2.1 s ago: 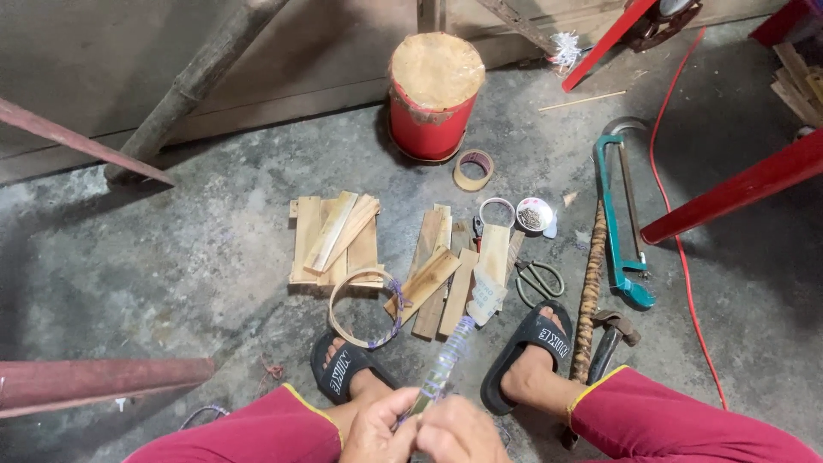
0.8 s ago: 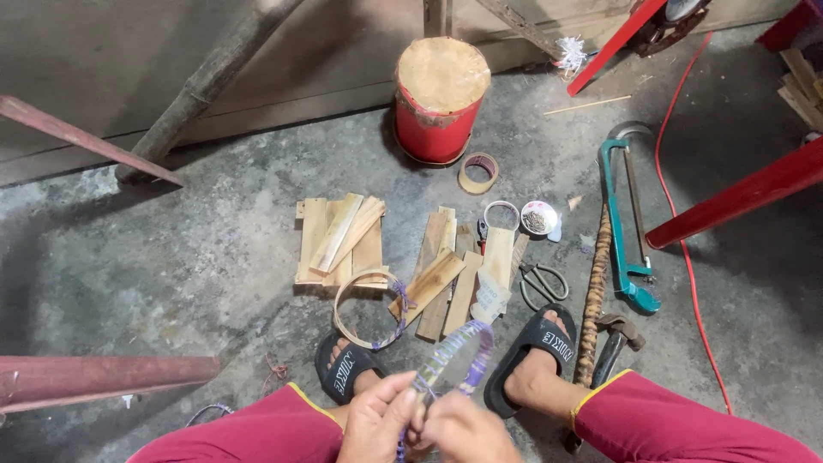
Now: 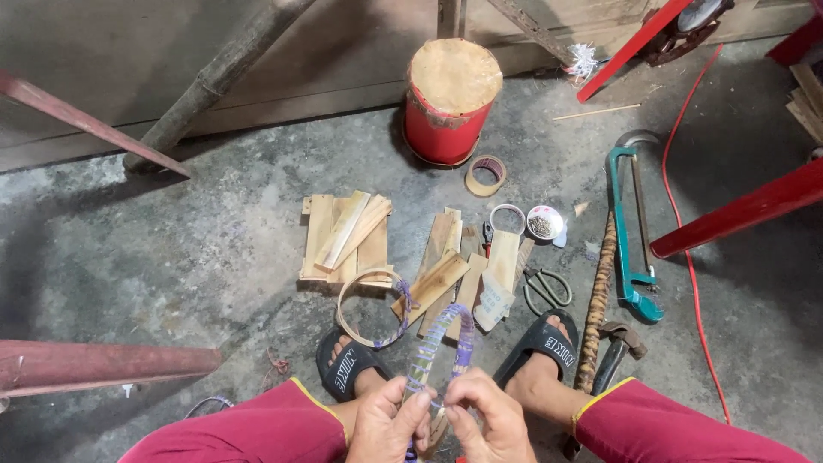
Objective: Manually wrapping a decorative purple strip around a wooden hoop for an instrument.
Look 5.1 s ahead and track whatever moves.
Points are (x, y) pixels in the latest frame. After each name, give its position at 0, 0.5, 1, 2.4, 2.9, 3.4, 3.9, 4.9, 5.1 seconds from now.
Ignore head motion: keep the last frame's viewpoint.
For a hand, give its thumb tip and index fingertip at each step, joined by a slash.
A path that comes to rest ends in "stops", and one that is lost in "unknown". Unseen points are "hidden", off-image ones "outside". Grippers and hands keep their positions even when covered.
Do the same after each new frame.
wooden hoop wrapped in purple strip: (440, 377) (439, 373) (437, 375) (450, 384) (452, 388) (450, 389) (451, 390) stops
left hand: (431, 393)/(431, 403) (437, 405)/(437, 414) (442, 410)/(447, 409) (435, 408)/(434, 441) (435, 403)/(450, 417) (434, 405)/(442, 431) (436, 404)/(438, 436) (442, 409)/(445, 432) (444, 411)/(448, 437)
right hand: (452, 409)/(448, 405) (454, 396)/(446, 385) (453, 392)/(445, 387) (454, 397)/(449, 400) (464, 403)/(463, 385) (459, 399)/(453, 385) (458, 398)/(450, 387) (467, 392)/(461, 386) (459, 400)/(468, 384)

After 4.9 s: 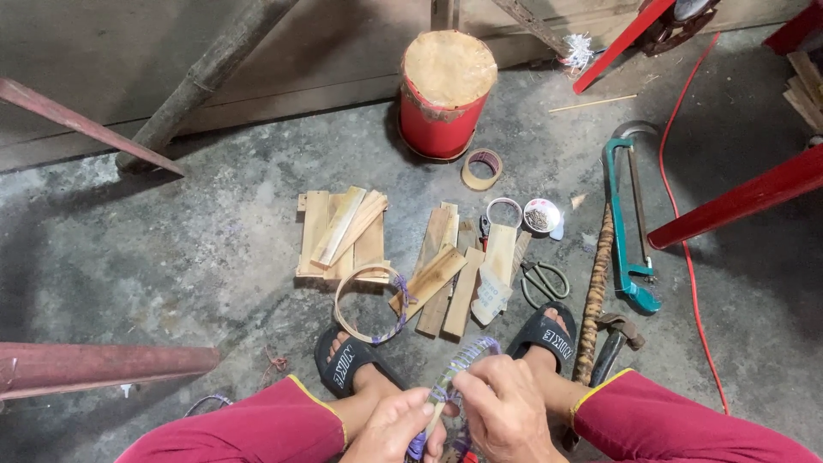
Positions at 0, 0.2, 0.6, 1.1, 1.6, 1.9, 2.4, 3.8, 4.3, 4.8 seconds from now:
left hand: (439, 403)/(442, 426) (441, 405)/(445, 430) (439, 405)/(436, 438) (437, 401)/(436, 432) (434, 400)/(437, 425) (430, 395)/(438, 427) (425, 395)/(435, 382) (432, 403)/(437, 383) stops
right hand: (463, 386)/(457, 381) (455, 394)/(464, 378) (456, 392)/(448, 388) (455, 397)/(454, 388) (454, 400)/(458, 379) (454, 392)/(450, 387) (450, 394)/(455, 378) (468, 391)/(459, 385) (478, 384)/(465, 384) (475, 386)/(457, 381)

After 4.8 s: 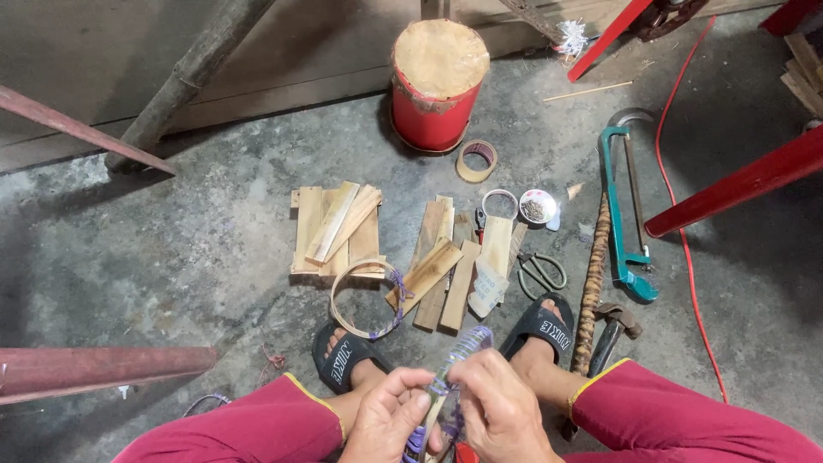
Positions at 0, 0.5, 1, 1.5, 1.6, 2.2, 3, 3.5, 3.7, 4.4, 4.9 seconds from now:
wooden hoop wrapped in purple strip: (447, 388) (444, 392) (436, 392) (436, 383) (442, 382) (423, 374) (443, 353) (441, 337) (436, 337) (438, 365) (444, 376)
left hand: (429, 398)/(435, 382) (423, 395)/(428, 381) (424, 389)/(427, 376) (414, 385)/(432, 376) (424, 387)/(431, 400) (401, 367)/(413, 383) (390, 337)/(414, 357) (366, 340)/(409, 356) (359, 330)/(378, 361) (376, 362)/(405, 376) (375, 364)/(391, 387)
right hand: (469, 381)/(451, 376) (443, 396)/(435, 383) (435, 397)/(436, 387) (436, 430)/(435, 436) (436, 441)/(434, 447) (433, 417)/(423, 416) (474, 302)/(458, 291) (472, 288)/(461, 286) (468, 294)/(456, 290) (459, 324)/(449, 322) (466, 332)/(449, 316)

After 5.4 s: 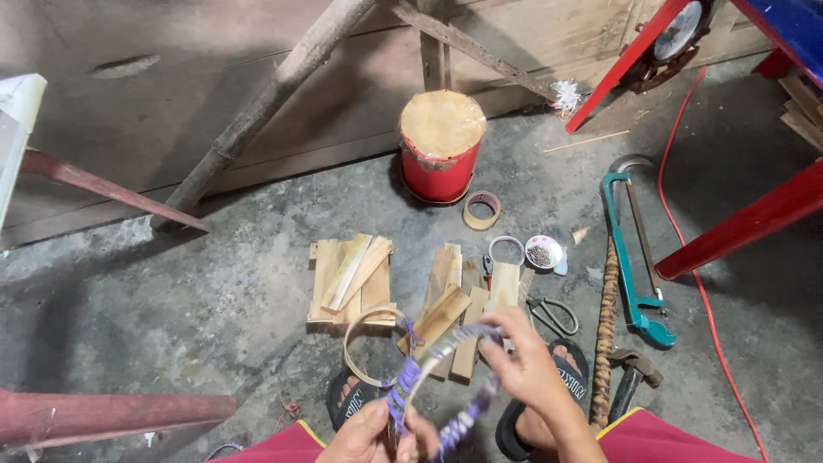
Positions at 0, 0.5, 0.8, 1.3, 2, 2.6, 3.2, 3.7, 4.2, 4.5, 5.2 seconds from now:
wooden hoop wrapped in purple strip: (449, 390) (437, 361) (442, 370) (454, 417) (381, 359) (381, 355) (424, 333) (411, 360) (447, 401) (443, 401) (394, 340)
left hand: (389, 403)/(417, 422) (436, 426)/(439, 431) (428, 432)/(447, 416) (447, 422)/(456, 449) (350, 338)/(361, 346) (351, 354)/(342, 346) (394, 339)/(400, 346) (384, 349)/(401, 349) (405, 401)/(417, 390) (409, 409)/(426, 399) (425, 396)/(429, 391)
right hand: (484, 347)/(475, 334) (422, 415)/(401, 397) (427, 406)/(411, 407) (456, 385)/(439, 405) (452, 349)/(453, 340) (409, 351)/(405, 332) (473, 333)/(472, 312) (424, 395)/(437, 401) (512, 348)/(492, 325) (469, 392)/(454, 383) (445, 411)/(447, 368)

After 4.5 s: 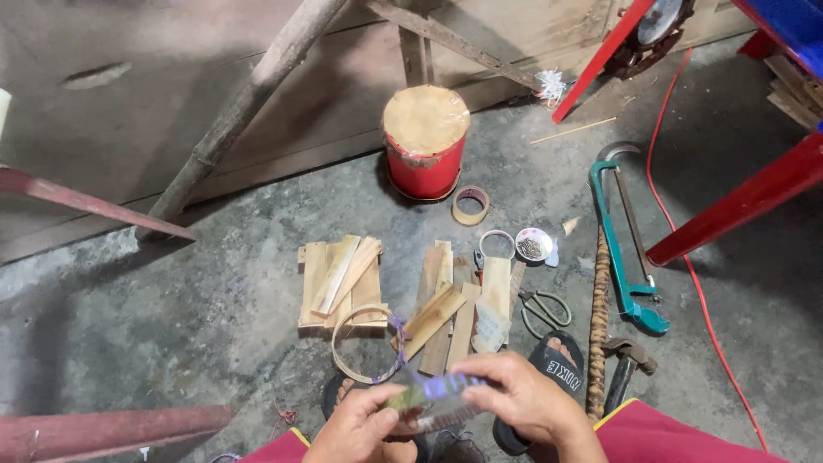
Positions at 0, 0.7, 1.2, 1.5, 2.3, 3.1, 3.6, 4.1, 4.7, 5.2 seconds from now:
wooden hoop wrapped in purple strip: (435, 401) (381, 342) (393, 343) (384, 350) (387, 360) (418, 377) (431, 393) (430, 387) (431, 378) (433, 391)
left hand: (400, 411)/(418, 400) (414, 398)/(419, 393) (424, 398)/(423, 395) (427, 398)/(424, 384) (429, 405)/(417, 419) (430, 424)/(427, 421) (437, 434)/(437, 424) (421, 421)/(436, 406) (405, 384)/(398, 413) (414, 391)/(409, 421)
right hand: (460, 392)/(445, 382) (435, 412)/(436, 369) (443, 403)/(434, 399) (446, 399)/(437, 373) (454, 386)/(463, 414) (492, 399)/(485, 430) (487, 395)/(498, 428) (476, 413)/(472, 374) (475, 361)/(469, 397) (463, 399)/(466, 441)

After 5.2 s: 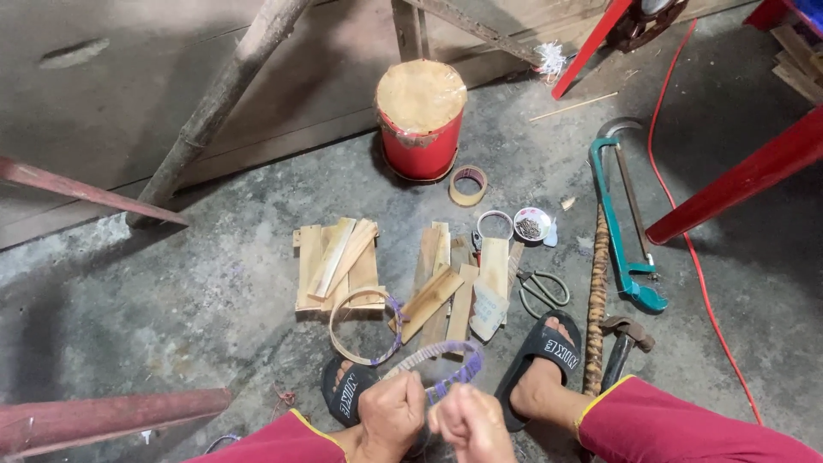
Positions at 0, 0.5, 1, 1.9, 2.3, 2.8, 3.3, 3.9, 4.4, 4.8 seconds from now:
wooden hoop wrapped in purple strip: (431, 373) (420, 378) (414, 383) (423, 382) (425, 384) (437, 381) (433, 361) (421, 356) stops
left hand: (411, 373)/(406, 403) (423, 386)/(416, 395) (430, 390)/(427, 401) (433, 390)/(434, 398) (434, 396)/(432, 406) (433, 396)/(440, 378) (423, 381)/(428, 381) (371, 353)/(380, 363) (390, 368)/(402, 386) (399, 387)/(401, 381)
right hand: (460, 381)/(464, 422) (442, 321)/(425, 300) (428, 383)/(425, 387) (433, 375)/(429, 371) (438, 372)/(427, 365) (427, 389)/(413, 386) (432, 380)/(418, 376) (438, 387)/(432, 392) (434, 392)/(412, 376) (438, 378)/(421, 369)

